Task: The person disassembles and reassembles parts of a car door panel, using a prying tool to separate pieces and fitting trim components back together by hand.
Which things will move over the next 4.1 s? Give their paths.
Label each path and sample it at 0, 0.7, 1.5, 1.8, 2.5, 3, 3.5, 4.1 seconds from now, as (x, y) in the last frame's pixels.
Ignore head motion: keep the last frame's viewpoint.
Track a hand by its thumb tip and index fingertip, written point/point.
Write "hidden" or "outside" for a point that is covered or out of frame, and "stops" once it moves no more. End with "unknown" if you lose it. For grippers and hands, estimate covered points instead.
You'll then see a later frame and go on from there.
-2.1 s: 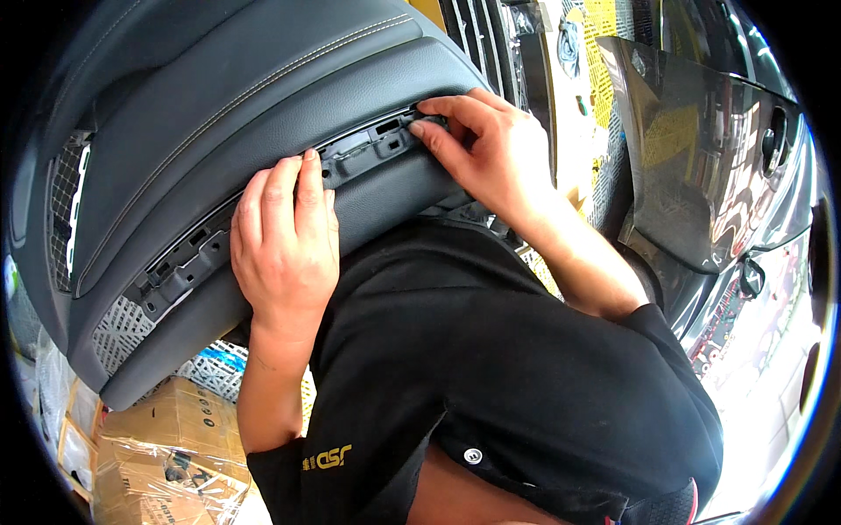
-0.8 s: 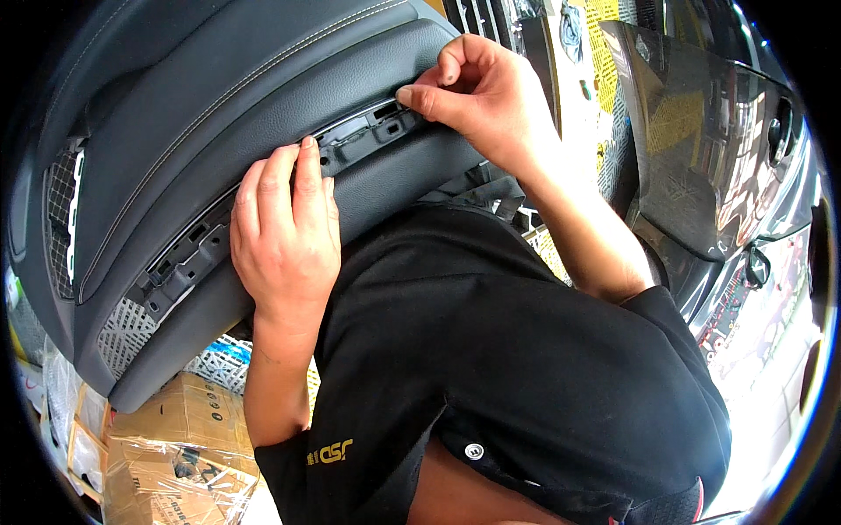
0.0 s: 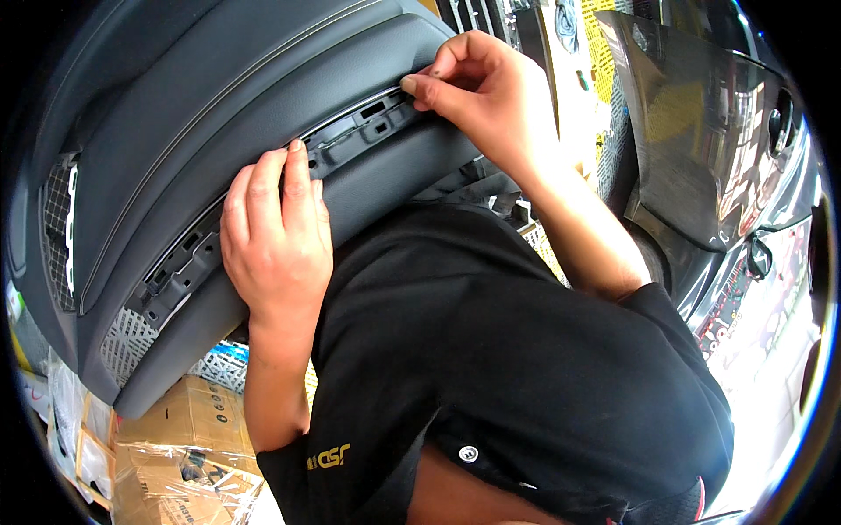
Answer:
black leather car door panel: (210, 125) (224, 116) (215, 119) (220, 111) (222, 106) (265, 73) (274, 72) (249, 86)
left hand: (309, 181)/(298, 143) (311, 182)/(299, 145) (334, 195)/(332, 141) (356, 192)/(337, 139) (367, 187)/(339, 137) (375, 178)/(354, 122) (367, 204)/(311, 127) (366, 213)/(305, 136)
right hand: (412, 83)/(443, 84) (417, 103)/(421, 86) (412, 117)/(409, 94) (413, 123)/(411, 99) (410, 131)/(403, 105) (406, 135)/(407, 116) (459, 156)/(458, 147) (402, 166)/(416, 155)

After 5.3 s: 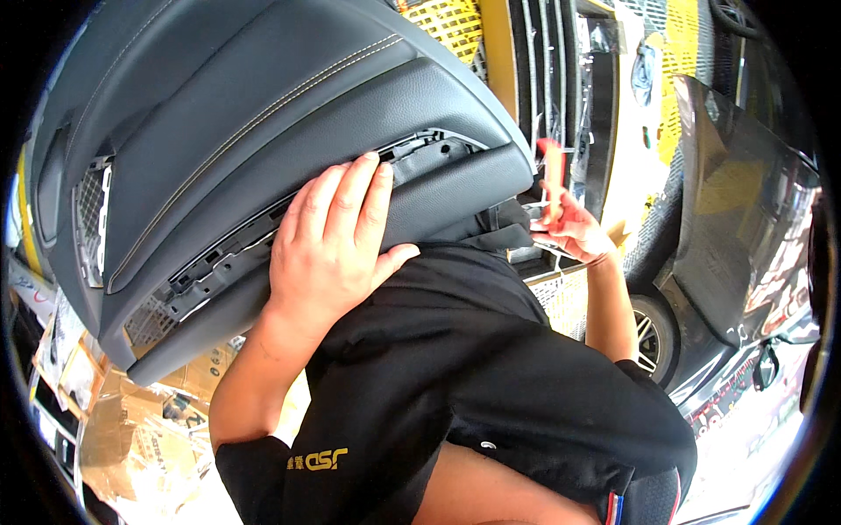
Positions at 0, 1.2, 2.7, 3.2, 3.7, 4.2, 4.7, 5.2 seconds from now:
black leather car door panel: (243, 144) (247, 135) (234, 148) (219, 169) (211, 170) stops
red plastic pry tool: (552, 181) (461, 163) (458, 179) (374, 191) (355, 196) (353, 193) (380, 170) (355, 176)
left hand: (413, 246)/(387, 166) (446, 207)/(399, 140) (397, 217)/(355, 166) (353, 230)/(301, 189) (358, 226)/(311, 186) (356, 218)/(310, 182) unknown
right hand: (551, 225)/(541, 189) (470, 190)/(447, 127) (462, 201)/(452, 143) (393, 222)/(357, 168) (368, 228)/(335, 174) (365, 217)/(330, 175) (371, 198)/(394, 182) (345, 185)/(380, 191)

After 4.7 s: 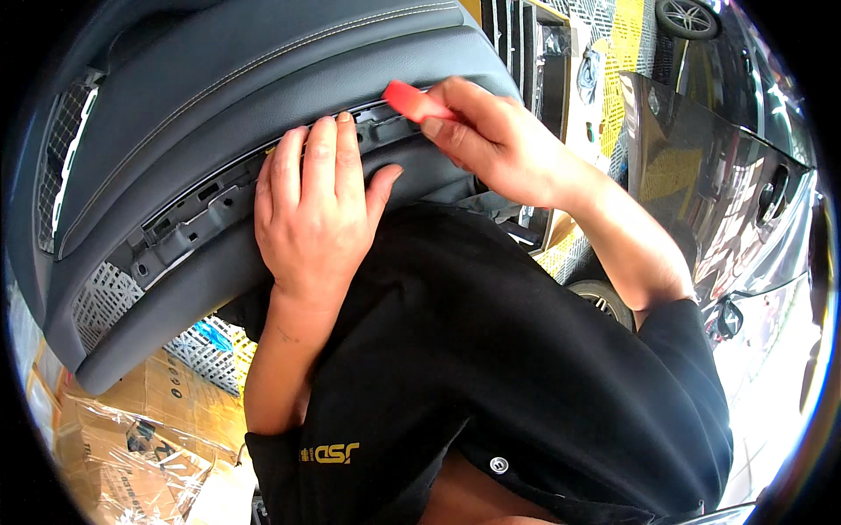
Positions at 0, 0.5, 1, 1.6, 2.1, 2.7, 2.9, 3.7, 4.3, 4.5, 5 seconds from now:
red plastic pry tool: (423, 108) (389, 116) (392, 114) (385, 121) (395, 117) (397, 126) (401, 113) (398, 119) (393, 116) (389, 113) (422, 143)
right hand: (422, 126)/(433, 122) (391, 115)/(407, 136) (399, 111)/(415, 134) (386, 123)/(417, 141) (399, 117)/(411, 132) (402, 118)/(418, 138) (405, 110)/(413, 136) (403, 114)/(415, 135) (395, 111)/(416, 132) (389, 112)/(416, 134) (422, 136)/(421, 159)

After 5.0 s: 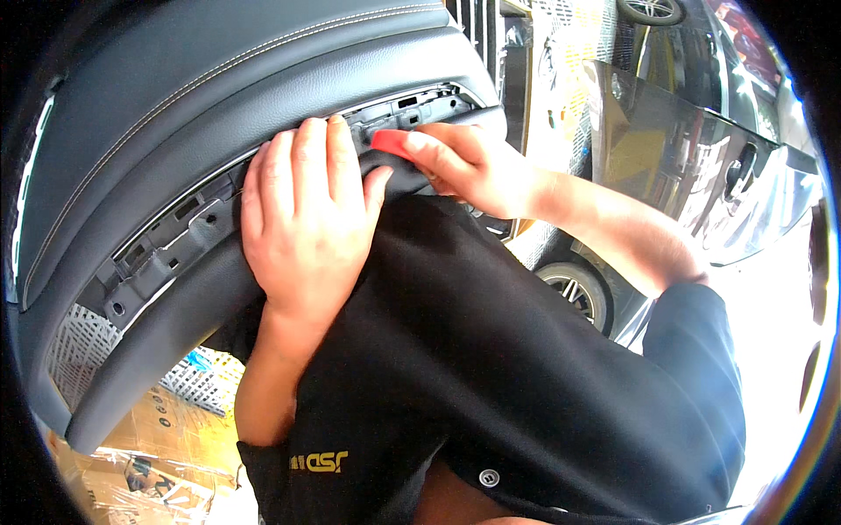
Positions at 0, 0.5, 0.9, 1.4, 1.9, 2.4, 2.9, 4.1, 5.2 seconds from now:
black leather car door panel: (197, 108) (215, 92) (201, 104) (176, 120) (172, 117) (173, 120) (138, 149) (123, 161) outside
red plastic pry tool: (398, 144) (440, 91) (314, 123) (227, 172) (220, 166) (168, 167) hidden (65, 385) (443, 174)
left hand: (374, 165)/(333, 120) (314, 194)/(261, 161) (317, 190)/(259, 173) (318, 201)/(259, 169) (317, 212)/(259, 165) (213, 230)/(167, 208) (176, 245)/(140, 223) (175, 241)/(139, 222) unknown
right hand: (401, 138)/(396, 160) (382, 151)/(396, 171) (315, 146)/(343, 162) (295, 142)/(332, 155) (288, 149)/(326, 156) (292, 146)/(303, 183) (200, 207)/(247, 216) (160, 202)/(238, 232) (414, 179)/(416, 175)

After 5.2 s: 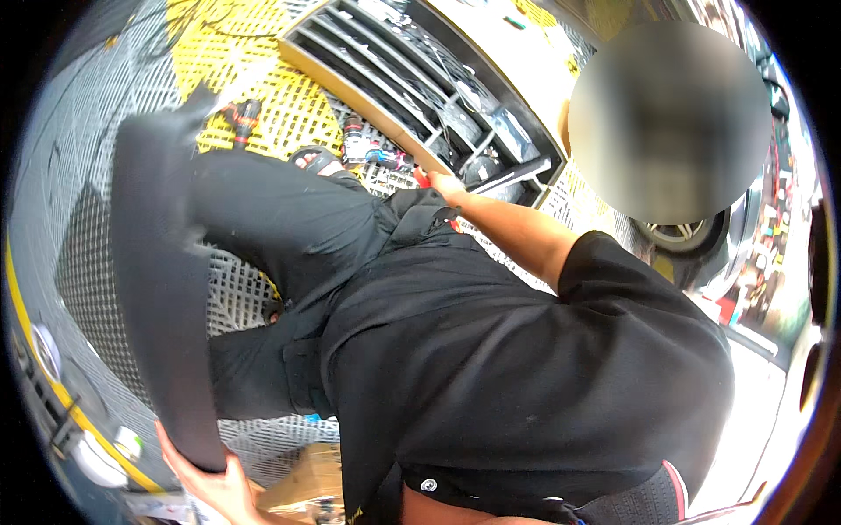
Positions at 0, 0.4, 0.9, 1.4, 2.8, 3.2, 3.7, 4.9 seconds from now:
black leather car door panel: (164, 289) (103, 326) (105, 264) (140, 266) (264, 243) (268, 278) (269, 299) (263, 323)
glossy black trim strip with silver edge: (510, 176) (510, 176) (509, 180) (525, 85) outside (204, 240) (258, 388) (266, 420)
left hand: (212, 455)/(155, 426) (117, 454)/(90, 440) (48, 341)/(37, 315) (69, 353)/(62, 325) (259, 359)/(230, 332) (340, 318)/(326, 305) (359, 297)/(345, 280) (263, 373)/(260, 388)
right hand: (424, 189)/(426, 182) (424, 190)/(426, 187) (487, 183)/(508, 196) (491, 111)/(495, 104) outside (243, 216)/(206, 187) (275, 310)/(266, 295) (295, 298)/(264, 289)

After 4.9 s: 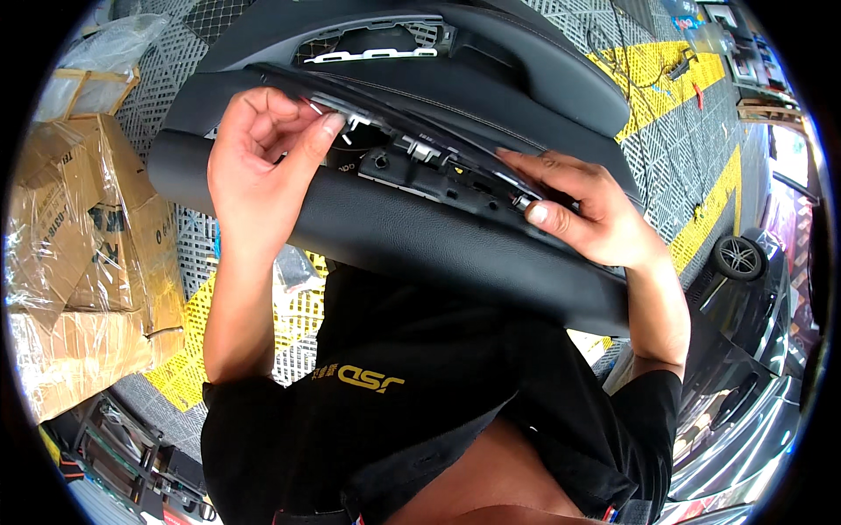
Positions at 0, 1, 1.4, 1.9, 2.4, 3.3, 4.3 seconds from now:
black leather car door panel: (420, 131) (420, 131) (454, 139) (540, 171) (544, 165) (565, 174) (565, 184)
glossy black trim strip with silver edge: (440, 142) (465, 179) (474, 189) (516, 218) (542, 218) (582, 214) (586, 226)
left hand: (325, 122)/(291, 112) (317, 124)/(333, 100) (365, 188)/(383, 149) (335, 168)/(354, 138) (396, 200)/(410, 149) (402, 173)/(434, 124) (416, 187)/(447, 148)
right hand: (527, 214)/(509, 152) (553, 248)/(556, 182) (558, 250)/(556, 191) (540, 259)/(556, 209) (556, 255)/(569, 210) (647, 262)/(655, 244) (648, 269)/(651, 254)

